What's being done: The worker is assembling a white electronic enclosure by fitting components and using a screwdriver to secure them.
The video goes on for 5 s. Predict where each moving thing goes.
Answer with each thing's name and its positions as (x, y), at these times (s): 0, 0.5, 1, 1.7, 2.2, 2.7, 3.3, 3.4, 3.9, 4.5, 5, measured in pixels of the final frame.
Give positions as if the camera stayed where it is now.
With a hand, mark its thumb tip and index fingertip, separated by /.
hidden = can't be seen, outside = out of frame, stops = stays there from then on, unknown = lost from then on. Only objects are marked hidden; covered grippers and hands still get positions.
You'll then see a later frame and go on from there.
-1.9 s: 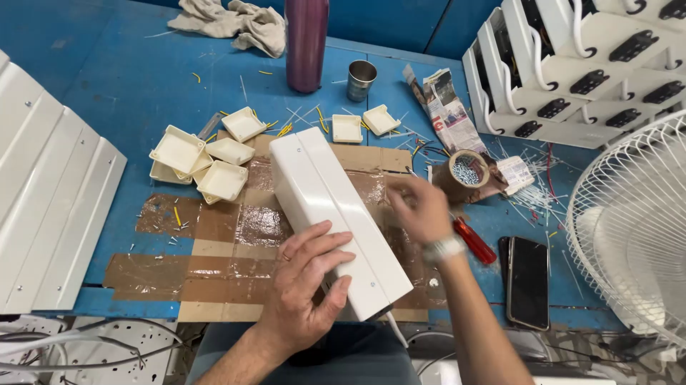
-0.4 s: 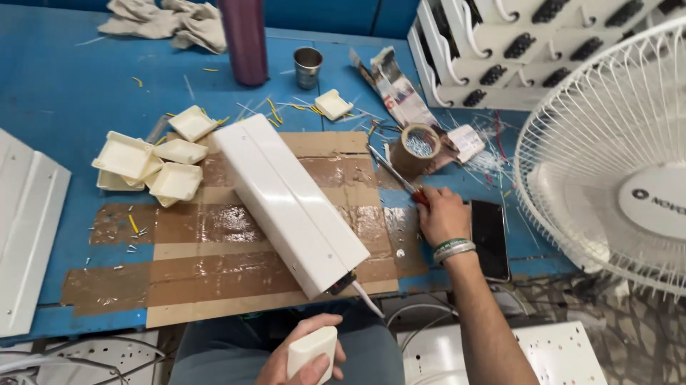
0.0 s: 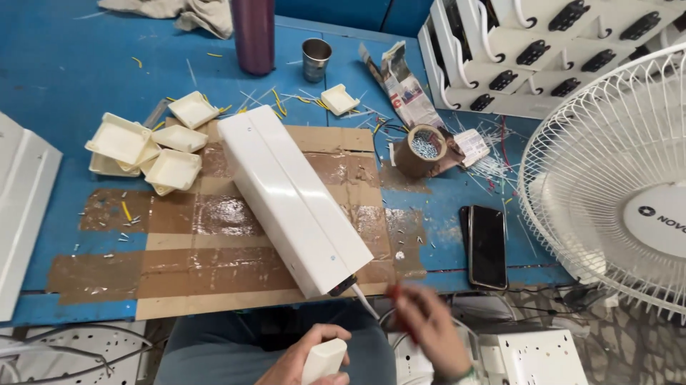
small cream plastic terminal cover: (324, 360) (312, 363) (305, 359) (307, 353) (282, 339) (207, 299) (185, 290) (185, 290) (183, 290) (249, 340) (288, 332)
red-handled screwdriver: (399, 302) (412, 251) (454, 218) (440, 242) (300, 339) (254, 355) (227, 359) (227, 359) (234, 350) (269, 322) (392, 322)
small metal screw: hidden hidden hidden hidden (355, 215) (216, 260) (179, 271) (180, 271) (184, 275) (244, 224) (369, 230)
left hand: (344, 377)/(344, 336) (331, 354)/(338, 349) (325, 360)/(331, 358) (327, 357)/(332, 356) (290, 352)/(302, 338) (136, 278)/(169, 277) (133, 275)/(158, 272) (137, 273)/(163, 271) (151, 275)/(168, 273) (204, 306)/(254, 305) (272, 319)/(294, 318)
right hand: (401, 302)/(396, 290) (395, 262)/(400, 275) (438, 225)/(441, 227) (432, 248)/(437, 250) (319, 348)/(309, 339) (297, 383)/(291, 348) outside/(279, 346) outside/(276, 347) (293, 368)/(295, 340) (318, 370)/(321, 331) (396, 377)/(402, 342)

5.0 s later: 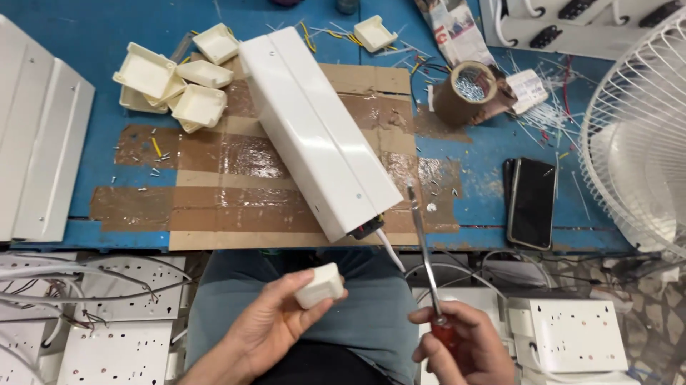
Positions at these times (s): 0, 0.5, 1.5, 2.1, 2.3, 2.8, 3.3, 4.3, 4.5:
small cream plastic terminal cover: (319, 286) (376, 259) (388, 261) (383, 260) (385, 258) (383, 231) (375, 230) stops
red-handled screwdriver: (433, 289) (442, 309) (455, 341) (444, 341) (445, 343) (451, 315) (451, 313) (456, 328) (457, 328)
small metal screw: (411, 190) (406, 221) (401, 265) (401, 268) (404, 267) (407, 236) (401, 231) (404, 239) (404, 239)
left hand: (305, 272)/(327, 274) (369, 259)/(370, 248) (391, 268)/(379, 242) (389, 271)/(377, 242) (392, 269)/(378, 242) (378, 246)/(380, 232) (372, 244)/(381, 236) (404, 259)/(423, 263) (410, 261)/(424, 271)

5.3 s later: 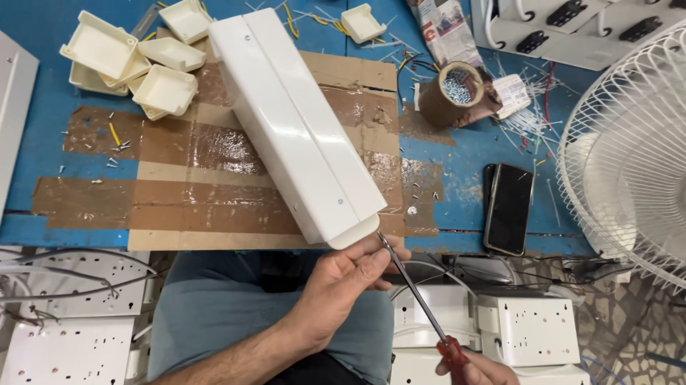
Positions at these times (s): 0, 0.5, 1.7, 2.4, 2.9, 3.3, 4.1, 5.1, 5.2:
small cream plastic terminal cover: (355, 232) (355, 232) (355, 232) (355, 232) (355, 232) (355, 232) (342, 219) stops
red-handled screwdriver: (433, 320) (450, 294) (448, 318) (441, 323) (434, 322) (432, 324) (410, 318) (423, 308) (426, 306)
small metal screw: hidden hidden (395, 224) (392, 234) (391, 234) (389, 238) (365, 235) (378, 235) (379, 234)
left hand: (381, 255)/(401, 246) (382, 268)/(391, 250) (376, 230)/(399, 237) (387, 233)/(398, 237) (386, 230)/(395, 233) (384, 231)/(395, 235) (323, 235)/(337, 225) (328, 240)/(334, 231) (326, 240)/(334, 230)
right hand: (470, 361)/(454, 352) (462, 327)/(440, 320) (486, 371)/(467, 342) outside/(458, 350) (461, 380)/(448, 346) (462, 377)/(449, 353) (426, 353)/(422, 340) (433, 340)/(442, 314) (433, 339)/(443, 312)

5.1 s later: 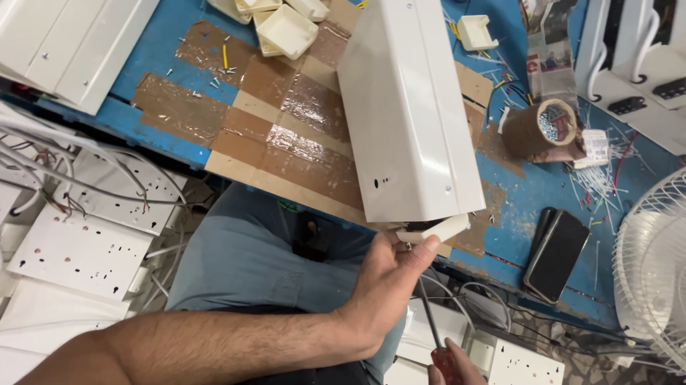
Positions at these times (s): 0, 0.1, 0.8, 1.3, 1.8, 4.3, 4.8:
red-handled screwdriver: (434, 329) (438, 328) (430, 327) (409, 330) (385, 334) hidden hidden
small metal screw: (409, 246) (411, 245) (409, 241) (384, 239) (363, 239) hidden hidden
left hand: (432, 242)/(423, 234) (431, 242)/(423, 233) (424, 248)/(427, 242) (421, 267)/(426, 279) (424, 272)/(432, 283) (407, 239)/(414, 250) (402, 245)/(409, 255)
right hand: (436, 362)/(451, 341) (436, 361)/(453, 339) (440, 362)/(439, 348) (406, 381)/(416, 356) (415, 371)/(383, 374) unknown

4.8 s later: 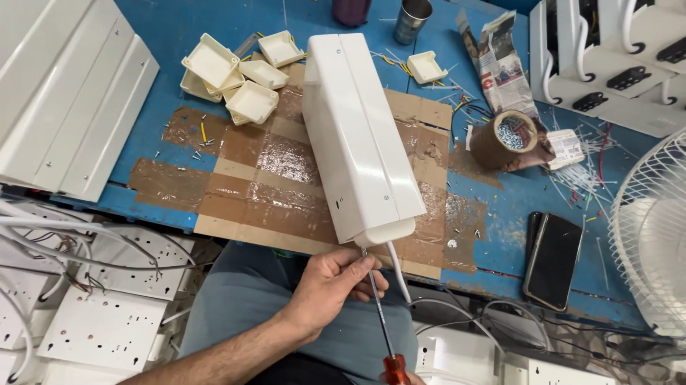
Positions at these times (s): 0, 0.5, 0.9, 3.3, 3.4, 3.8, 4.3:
red-handled screwdriver: hidden (430, 338) (440, 341) hidden (446, 329) (453, 333) (459, 332)
left hand: (367, 260)/(379, 270) (416, 272)/(434, 285) (416, 268)/(435, 286) (416, 339)/(407, 319) (426, 204)/(425, 188) (388, 61)/(362, 43) (386, 66)/(368, 43)

